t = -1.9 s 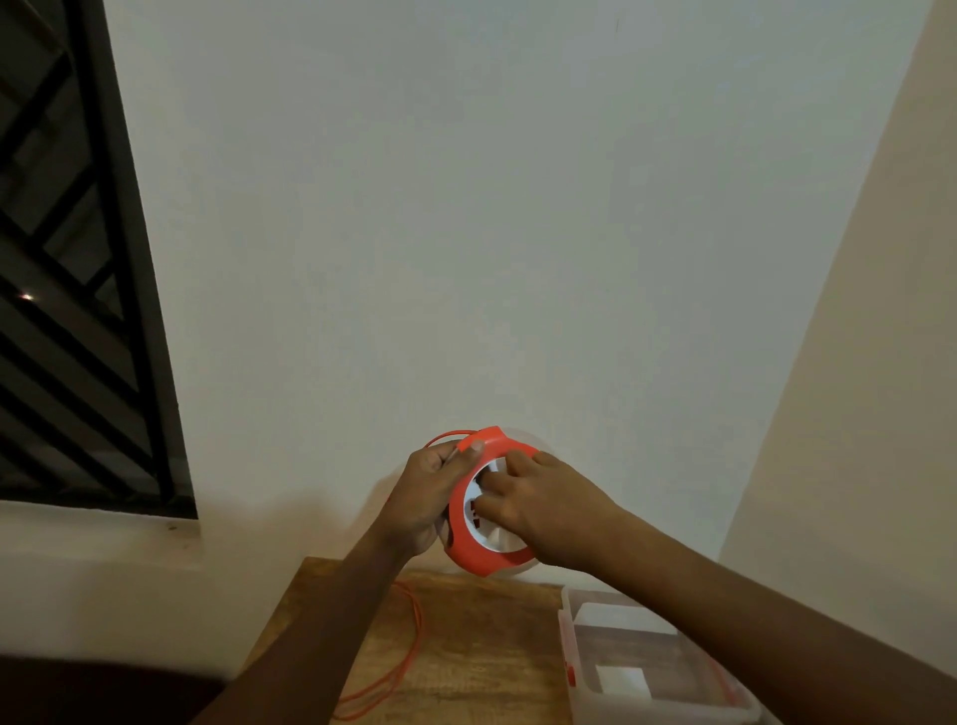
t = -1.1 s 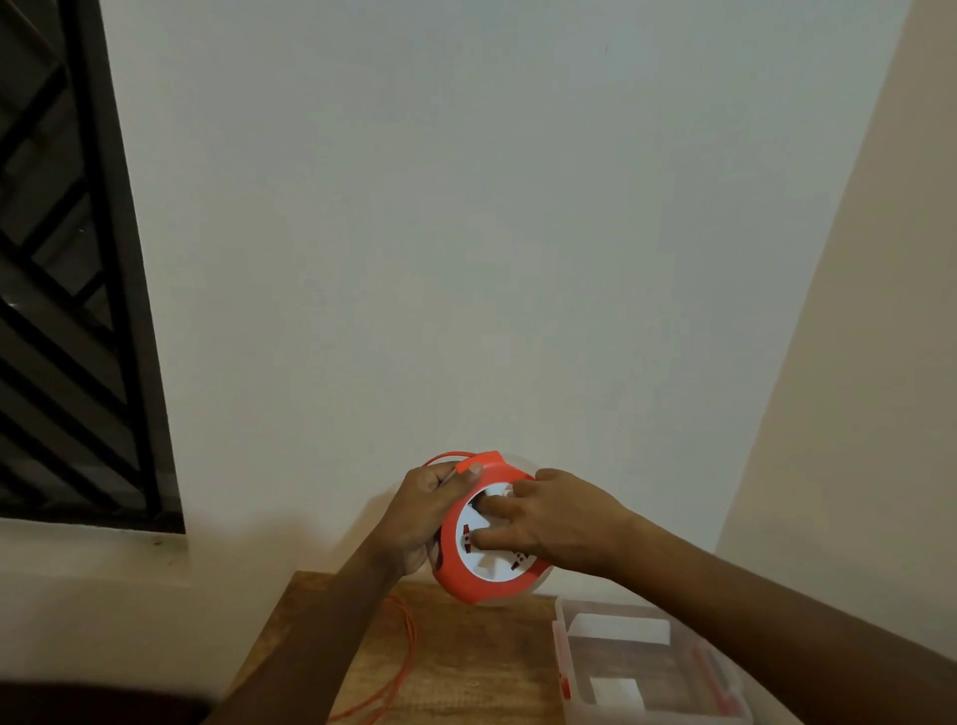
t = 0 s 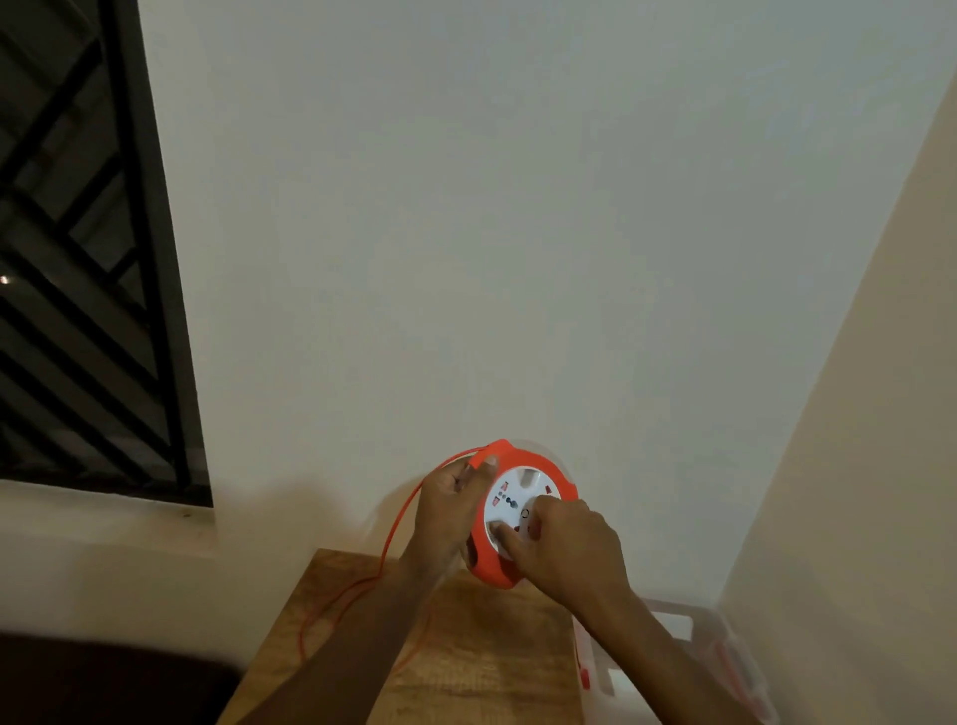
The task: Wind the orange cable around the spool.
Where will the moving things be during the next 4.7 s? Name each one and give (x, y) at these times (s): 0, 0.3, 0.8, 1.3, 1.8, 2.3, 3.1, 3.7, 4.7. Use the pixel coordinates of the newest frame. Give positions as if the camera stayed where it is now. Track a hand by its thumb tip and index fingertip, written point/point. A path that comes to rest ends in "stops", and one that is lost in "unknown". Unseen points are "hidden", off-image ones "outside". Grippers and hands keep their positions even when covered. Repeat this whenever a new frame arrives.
orange and white extension cable spool: (520, 511) (509, 500) (499, 504) (506, 496) (511, 501) (508, 504) (511, 489) (547, 545) (521, 541)
left hand: (490, 456)/(494, 458) (474, 447)/(479, 448) (470, 451)/(477, 453) (464, 448)/(472, 448) (473, 452)/(486, 452) (468, 451)/(481, 456) (466, 442)/(478, 440) (512, 486)/(517, 487) (482, 488)/(500, 497)
right hand: (492, 517)/(520, 509) (512, 554)/(507, 509) (513, 547)/(470, 498) (490, 521)/(486, 461) (510, 503)/(517, 470) (514, 553)/(476, 496) (491, 511)/(520, 463) (463, 448)/(470, 459) (475, 472)/(472, 460)

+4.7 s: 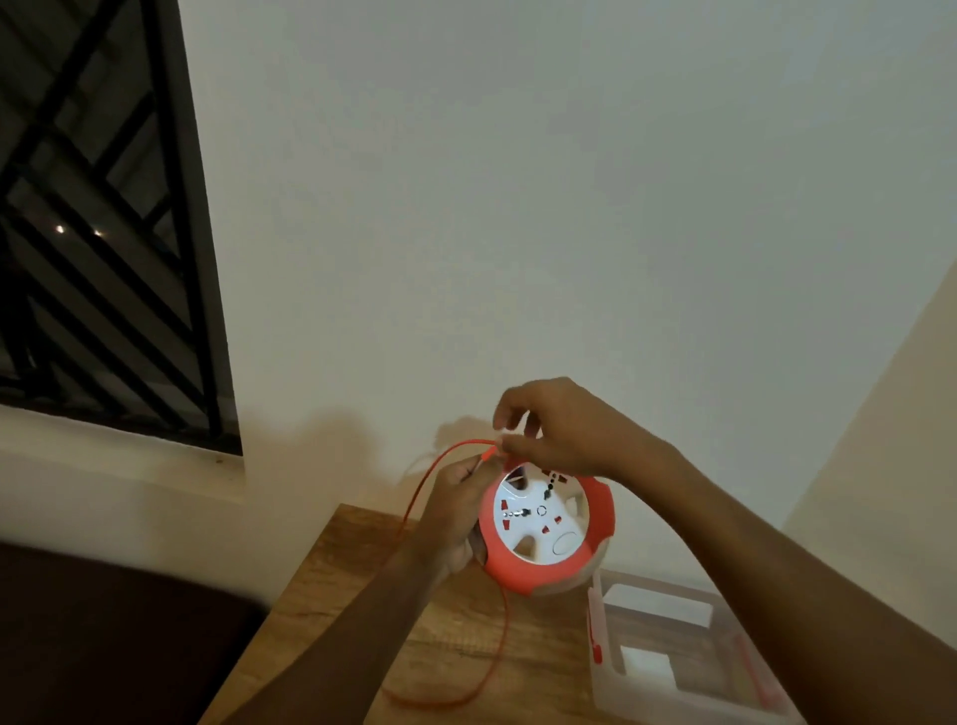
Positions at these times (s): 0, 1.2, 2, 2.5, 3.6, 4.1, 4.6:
orange and white extension cable spool: (543, 516) (522, 451) (527, 478) (525, 456) (524, 491) (537, 459) (540, 476)
left hand: (506, 458)/(523, 469) (466, 406)/(483, 403) (490, 424)/(505, 425) (477, 409)/(490, 406) (494, 429)/(509, 439) (489, 409)/(506, 409) (493, 418)/(511, 419)
right hand: (500, 441)/(497, 429) (489, 457)/(517, 397) (520, 518)/(496, 442) (507, 462)/(527, 449) (558, 544)/(500, 499) (515, 465)/(537, 409) (539, 542)/(506, 480)

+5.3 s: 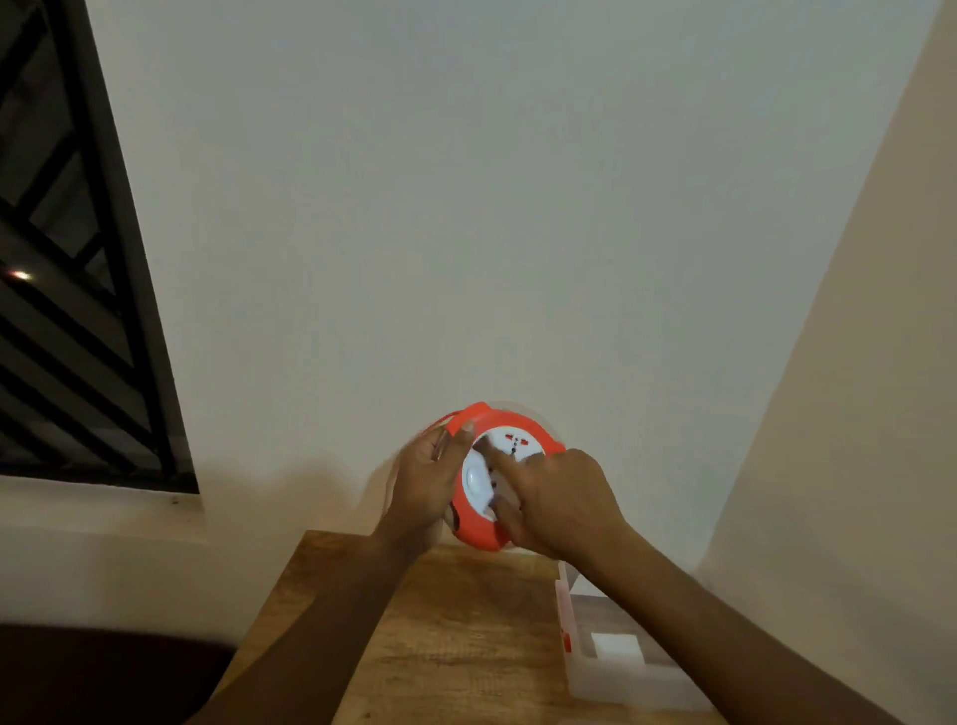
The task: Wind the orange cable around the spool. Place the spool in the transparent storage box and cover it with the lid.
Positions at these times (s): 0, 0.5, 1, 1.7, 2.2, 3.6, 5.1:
orange and white extension cable spool: (505, 474) (498, 481) (498, 487) (496, 485) (508, 455) (488, 468) (392, 602)
left hand: (467, 423)/(475, 422) (460, 430)/(470, 432) (459, 434)/(473, 437) (471, 431)/(482, 433) (482, 421)/(486, 413) (457, 422)/(456, 418) (367, 608)/(367, 599)
right hand: (482, 501)/(479, 432) (499, 496)/(482, 455) (528, 540)/(488, 508) (523, 539)/(475, 485) (497, 442)/(530, 419) (484, 522)/(477, 449) (425, 634)/(428, 621)

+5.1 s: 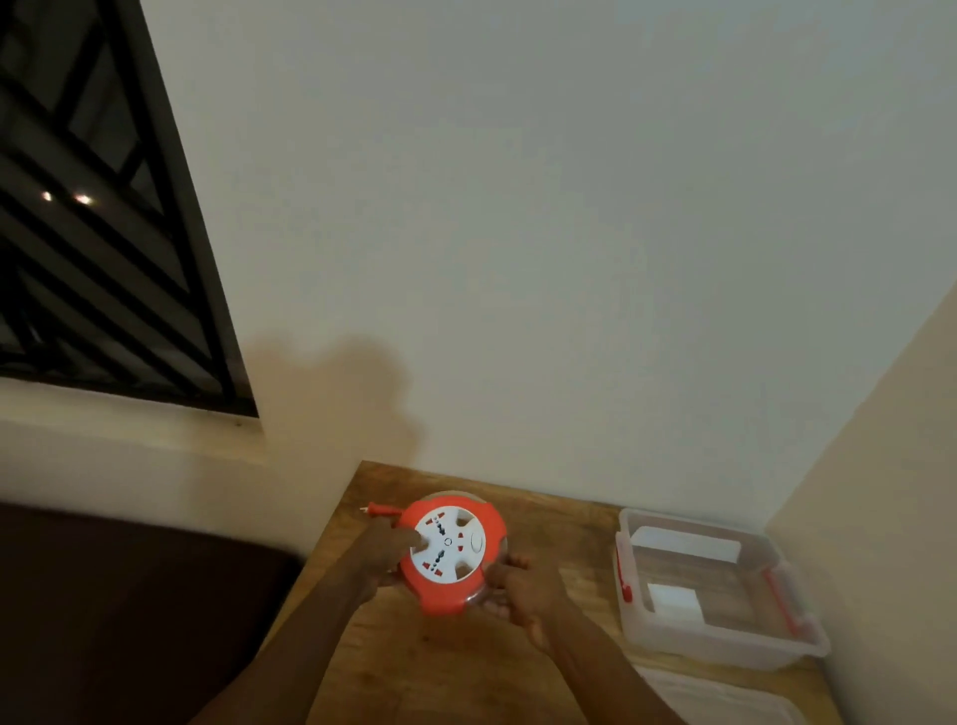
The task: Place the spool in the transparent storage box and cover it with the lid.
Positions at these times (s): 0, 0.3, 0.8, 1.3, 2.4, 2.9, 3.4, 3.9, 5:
orange and white extension cable spool: (450, 547) (431, 582) (426, 574) (428, 569) (428, 569) (428, 569) (428, 569) (428, 569) (416, 564)
transparent storage box with red latches: (710, 590) (710, 590) (710, 590) (710, 590) (619, 552) (569, 527) (562, 525) (567, 523) (568, 530)
transparent plastic lid: (721, 703) (721, 703) (721, 703) (721, 703) (675, 716) (574, 666) (554, 690) (559, 687) (576, 683)
left hand: (423, 549)/(422, 539) (408, 584)/(399, 568) (396, 577)/(389, 568) (552, 530)/(547, 521) (550, 547)/(530, 542) (507, 521)/(499, 517) (500, 508)/(496, 511) (495, 538)/(495, 494) (405, 557)/(393, 536)
right hand: (483, 580)/(484, 566) (469, 613)/(463, 602) (449, 625)/(451, 595) (620, 696)/(624, 668) outside (682, 713)/(658, 684) outside/(642, 709) (662, 720)/(644, 700) (438, 597)/(447, 568)

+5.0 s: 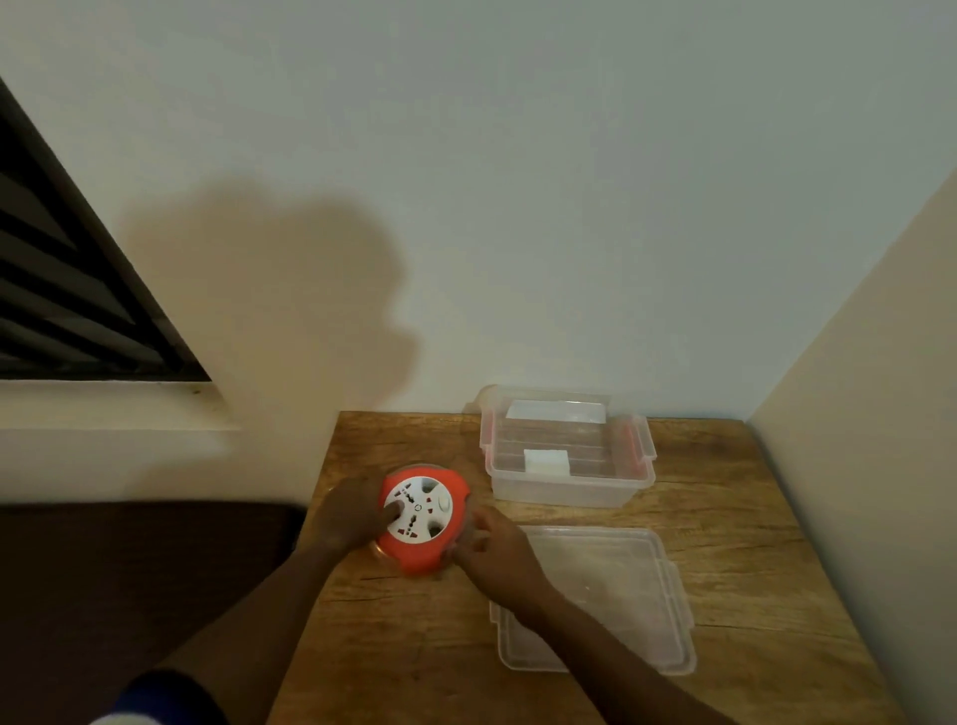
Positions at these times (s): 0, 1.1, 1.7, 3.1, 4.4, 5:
orange and white extension cable spool: (419, 513) (486, 401) (604, 430) (617, 445) stops
transparent plastic lid: (594, 596) (594, 596) (594, 596) (598, 593) (571, 439) (566, 449)
left hand: (407, 503)/(390, 482) (463, 419)/(442, 387) (572, 459)/(541, 417) (505, 578)/(502, 566) (497, 456)/(496, 407) (490, 462)/(483, 429)
right hand: (447, 544)/(452, 512) (515, 406)/(539, 383) (602, 440)/(621, 442) (684, 600)/(679, 596) (652, 457)/(654, 425) (643, 460)/(644, 441)

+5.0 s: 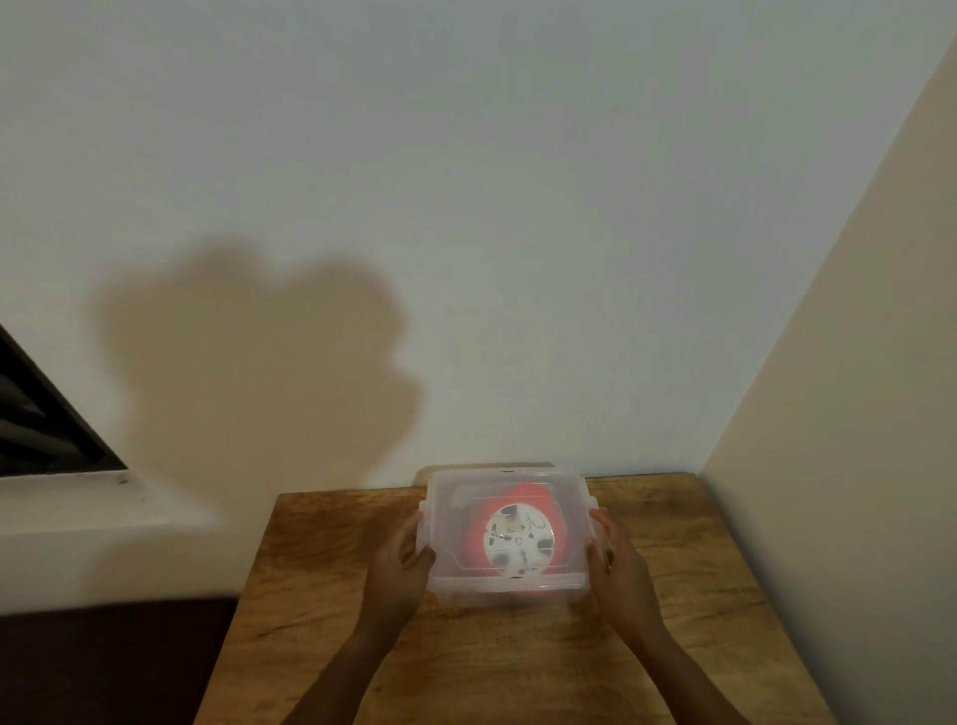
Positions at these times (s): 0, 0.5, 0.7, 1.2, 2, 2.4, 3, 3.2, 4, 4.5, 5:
orange and white extension cable spool: (517, 538) (517, 538) (517, 538) (517, 538) (517, 538) (517, 538) (517, 538) (517, 538) (587, 622) (727, 524) (735, 488)
transparent storage box with red latches: (508, 549) (508, 549) (508, 549) (508, 549) (508, 549) (508, 549) (508, 549) (508, 549) (584, 643) (722, 536) (727, 496)
transparent plastic lid: (507, 528) (508, 529) (508, 527) (512, 569) (517, 570) (514, 569) (511, 572) (512, 572) (559, 569) (672, 499) (674, 491)
left hand: (430, 547)/(422, 509) (430, 548)/(423, 509) (433, 546)/(433, 510) (430, 593)/(419, 553) (431, 593)/(422, 576) (432, 594)/(429, 579) (432, 594)/(419, 579) (430, 595)/(429, 577) (474, 609)/(473, 571) (600, 536)/(609, 512) (624, 527)/(613, 501)
right hand: (587, 533)/(588, 511) (588, 535)/(590, 503) (588, 530)/(581, 513) (599, 574)/(597, 539) (604, 583)/(602, 562) (601, 574)/(593, 567) (602, 575)/(593, 559) (602, 575)/(595, 557) (656, 590)/(639, 584) (767, 518)/(746, 521) (765, 510)/(747, 506)

